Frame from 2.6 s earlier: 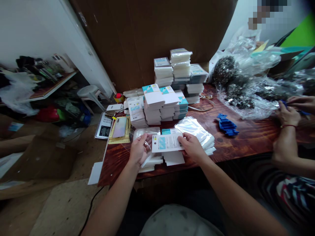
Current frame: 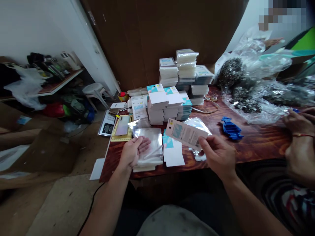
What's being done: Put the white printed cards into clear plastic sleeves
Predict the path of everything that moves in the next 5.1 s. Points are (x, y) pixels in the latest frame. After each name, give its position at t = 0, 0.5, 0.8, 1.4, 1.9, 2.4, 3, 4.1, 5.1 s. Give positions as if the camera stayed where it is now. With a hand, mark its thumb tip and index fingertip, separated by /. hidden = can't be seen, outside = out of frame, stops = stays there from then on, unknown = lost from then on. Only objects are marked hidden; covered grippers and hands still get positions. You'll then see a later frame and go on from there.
white printed card: (186, 134) (172, 148) (168, 140) (158, 138) (173, 124) hidden hidden hidden hidden
clear plastic sleeve: (141, 134) (147, 139) (146, 138) (156, 137) (173, 124) (197, 133) hidden hidden hidden
white printed card: (173, 149) (173, 149) (173, 149) (173, 149) (173, 149) (173, 149) (184, 133) (171, 136) (154, 135)
clear plastic sleeve: hidden hidden hidden hidden (147, 143) (147, 143) (145, 143) (148, 137) (152, 134)
left hand: (142, 138)/(142, 138) (151, 135)/(150, 137) (156, 138)/(155, 138) (159, 143)/(161, 140) (158, 142)/(155, 142) (141, 141)/(136, 143) (143, 135)/(141, 135) (152, 133)/(149, 135) (160, 141)/(162, 139)
right hand: (197, 142)/(198, 144) (183, 147)/(189, 153) (179, 144)/(180, 149) (171, 141)/(175, 148) (185, 134)/(186, 140) (180, 154)/(180, 146) (195, 143)/(195, 142) (182, 136)/(184, 140) (166, 140)/(168, 133)

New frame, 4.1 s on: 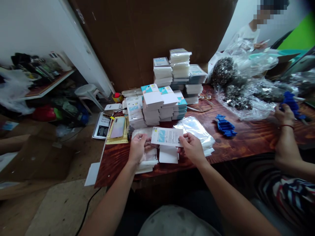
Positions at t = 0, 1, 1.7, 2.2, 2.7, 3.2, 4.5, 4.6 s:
white printed card: (167, 136) (150, 136) (190, 128) hidden hidden hidden hidden hidden
clear plastic sleeve: (144, 138) (148, 135) (190, 129) (195, 133) hidden hidden hidden hidden
white printed card: (168, 152) (168, 152) (168, 152) (171, 146) (178, 135) (170, 146) (160, 137) (161, 135)
clear plastic sleeve: hidden hidden (144, 146) (144, 146) (143, 145) (142, 136) (158, 137) (160, 135)
left hand: (148, 134)/(145, 136) (156, 142)/(158, 140) (144, 142)/(136, 141) (134, 140)/(133, 143) (147, 138)/(143, 137) (146, 132)/(144, 135) (148, 134)/(148, 135) (149, 135)/(150, 135)
right hand: (178, 136)/(180, 140) (162, 140)/(164, 134) (197, 129)/(199, 130) (173, 165)/(170, 161) (192, 142)/(191, 141) (187, 149)/(188, 151) (173, 136)/(175, 141) (172, 136)/(174, 141)

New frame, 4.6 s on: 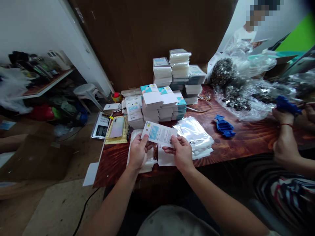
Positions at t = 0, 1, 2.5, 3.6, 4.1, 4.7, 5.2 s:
white printed card: (159, 134) (168, 125) hidden hidden hidden hidden hidden
clear plastic sleeve: (159, 134) (170, 125) (191, 130) hidden hidden hidden hidden
white printed card: (166, 155) (166, 155) (164, 144) (172, 140) (159, 137) (150, 135) (158, 132)
clear plastic sleeve: hidden (139, 144) (139, 138) (140, 138) (153, 137) (149, 135) (158, 132)
left hand: (148, 135)/(149, 134) (156, 144)/(154, 145) (147, 134)/(146, 134) (153, 138)/(151, 141) (155, 143)/(156, 141) (159, 147)/(159, 146) (164, 146)/(163, 149)
right hand: (171, 135)/(173, 141) (182, 131)/(182, 133) (178, 142)/(180, 145) (183, 137)/(185, 141) (171, 139)/(174, 144) (162, 140)/(167, 147) (165, 144)/(167, 145)

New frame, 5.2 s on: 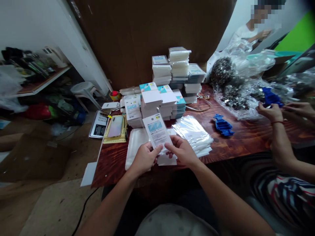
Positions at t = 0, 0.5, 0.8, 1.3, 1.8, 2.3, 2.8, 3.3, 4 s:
white printed card: (157, 132) (162, 130) (189, 126) hidden hidden hidden hidden hidden hidden
clear plastic sleeve: (157, 132) (162, 131) (189, 127) (191, 133) hidden hidden hidden hidden hidden
white printed card: (167, 156) (167, 156) (167, 156) (167, 146) (176, 134) (171, 131) (169, 139) (164, 137) (156, 140)
clear plastic sleeve: (137, 146) (137, 146) (137, 146) (137, 146) (140, 145) (139, 140) (141, 139) (142, 137) (155, 139)
left hand: (163, 145)/(162, 149) (169, 146)/(169, 150) (146, 140)/(138, 138) (129, 141)/(128, 144) (134, 134)/(133, 135) (145, 135)/(145, 135) (147, 133)/(145, 136) (150, 139)/(148, 140) (153, 139)/(155, 138)
right hand: (165, 144)/(166, 145) (172, 140)/(172, 135) (192, 130)/(196, 126) (167, 167)/(165, 163) (184, 143)/(184, 144) (183, 133)/(185, 137) (179, 134)/(184, 139) (176, 136)/(178, 141) (166, 144)/(165, 146)

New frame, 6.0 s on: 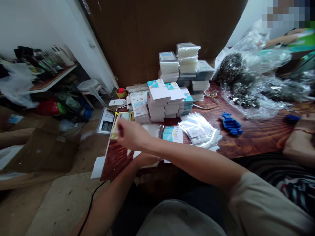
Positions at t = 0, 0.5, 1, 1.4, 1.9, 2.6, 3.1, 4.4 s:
white printed card: (173, 137) (173, 140) (173, 143) (184, 135) (180, 137) (178, 136) (179, 138) (160, 135)
clear plastic sleeve: hidden (157, 136) (151, 136) (149, 133) (151, 132) (147, 132) stops
left hand: (156, 136)/(160, 134) (158, 134)/(163, 132) (155, 130)/(154, 132) (155, 129)/(153, 132) (158, 131)/(155, 133) (155, 129)/(153, 132) (152, 129)/(150, 131) (149, 130)/(154, 130)
right hand: (122, 136)/(119, 131) (162, 136)/(158, 131) (175, 161)/(169, 157) (201, 134)/(197, 136) (191, 132)/(190, 134) (190, 131)/(189, 134) (198, 139)/(194, 136) (179, 144)/(171, 142)

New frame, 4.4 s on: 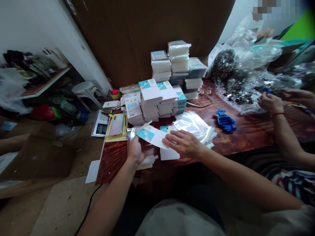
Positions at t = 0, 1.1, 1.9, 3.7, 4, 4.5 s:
white printed card: (154, 136) (165, 131) (154, 134) hidden hidden hidden
clear plastic sleeve: (140, 135) (160, 130) (153, 134) (192, 128) stops
clear plastic sleeve: hidden hidden hidden (133, 141) (145, 142) (145, 140)
left hand: (142, 132)/(148, 131) (145, 132)/(155, 137) (156, 136)/(156, 135) (167, 159)/(168, 161) (144, 150)/(136, 141) (144, 139)/(147, 143)
right hand: (171, 145)/(164, 143) (165, 133)/(167, 132) (164, 131)/(165, 133) (125, 133)/(130, 130) (151, 130)/(154, 130) (149, 136)/(155, 143)

